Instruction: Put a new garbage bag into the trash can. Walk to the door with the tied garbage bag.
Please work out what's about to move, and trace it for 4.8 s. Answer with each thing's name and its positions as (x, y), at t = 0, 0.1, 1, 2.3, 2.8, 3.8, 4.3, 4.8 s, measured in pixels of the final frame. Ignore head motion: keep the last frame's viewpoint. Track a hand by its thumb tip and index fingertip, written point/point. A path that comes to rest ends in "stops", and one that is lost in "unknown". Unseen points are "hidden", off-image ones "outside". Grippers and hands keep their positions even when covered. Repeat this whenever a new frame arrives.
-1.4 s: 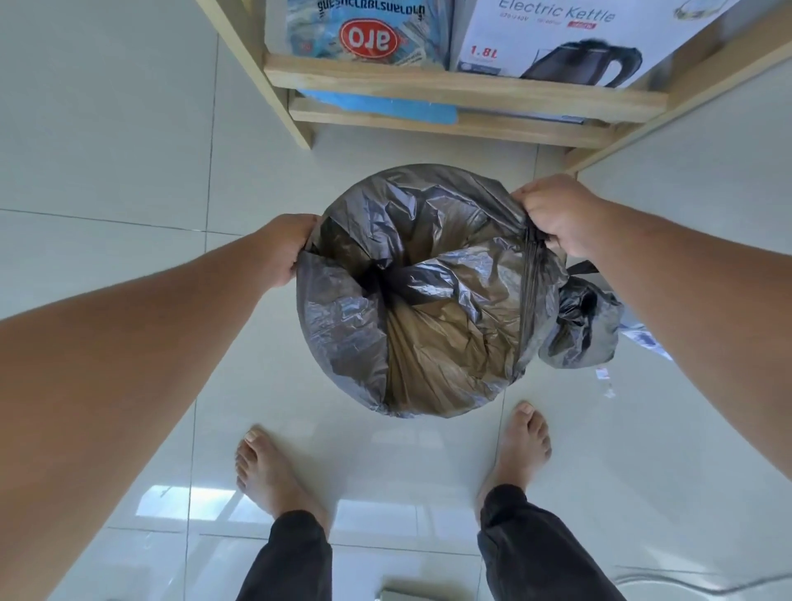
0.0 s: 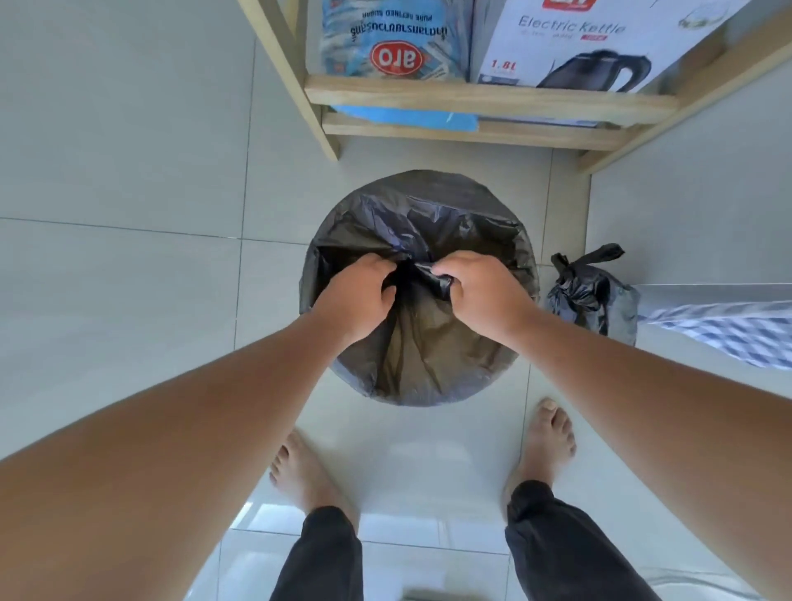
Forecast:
round trash can: (418, 290) (418, 290) (418, 290) (537, 214) (642, 197) (766, 266) stops
open black garbage bag liner: (418, 285) (418, 285) (420, 276) (501, 217) (571, 202) (577, 191) stops
small tied black garbage bag: (594, 304) (594, 304) (594, 304) (594, 304) (594, 304) (620, 325) (757, 463) hidden
left hand: (395, 283)/(395, 262) (396, 306)/(397, 259) (403, 332)/(386, 283) (403, 227)/(398, 230) (469, 191)/(457, 216) (628, 317)/(607, 309) outside/(790, 448) unknown
right hand: (459, 278)/(435, 266) (443, 281)/(419, 257) (445, 304)/(444, 284) (617, 222)/(618, 239) (684, 226)/(684, 225) (677, 336)/(688, 350) outside unknown

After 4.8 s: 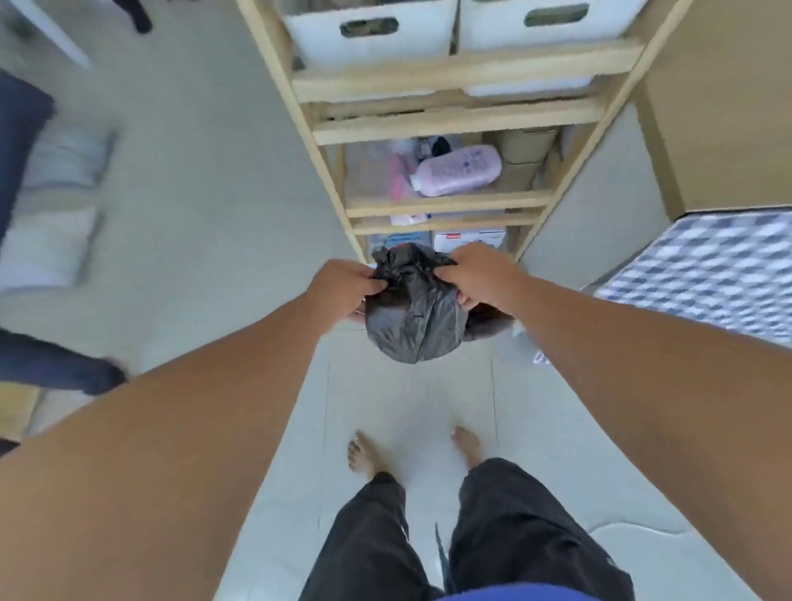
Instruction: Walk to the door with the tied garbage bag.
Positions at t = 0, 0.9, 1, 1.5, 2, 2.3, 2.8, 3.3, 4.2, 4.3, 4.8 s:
small tied black garbage bag: (415, 305) outside outside outside hidden hidden hidden hidden outside outside outside
left hand: (386, 291)/(382, 285) outside outside unknown
right hand: (436, 270)/(443, 282) outside outside unknown

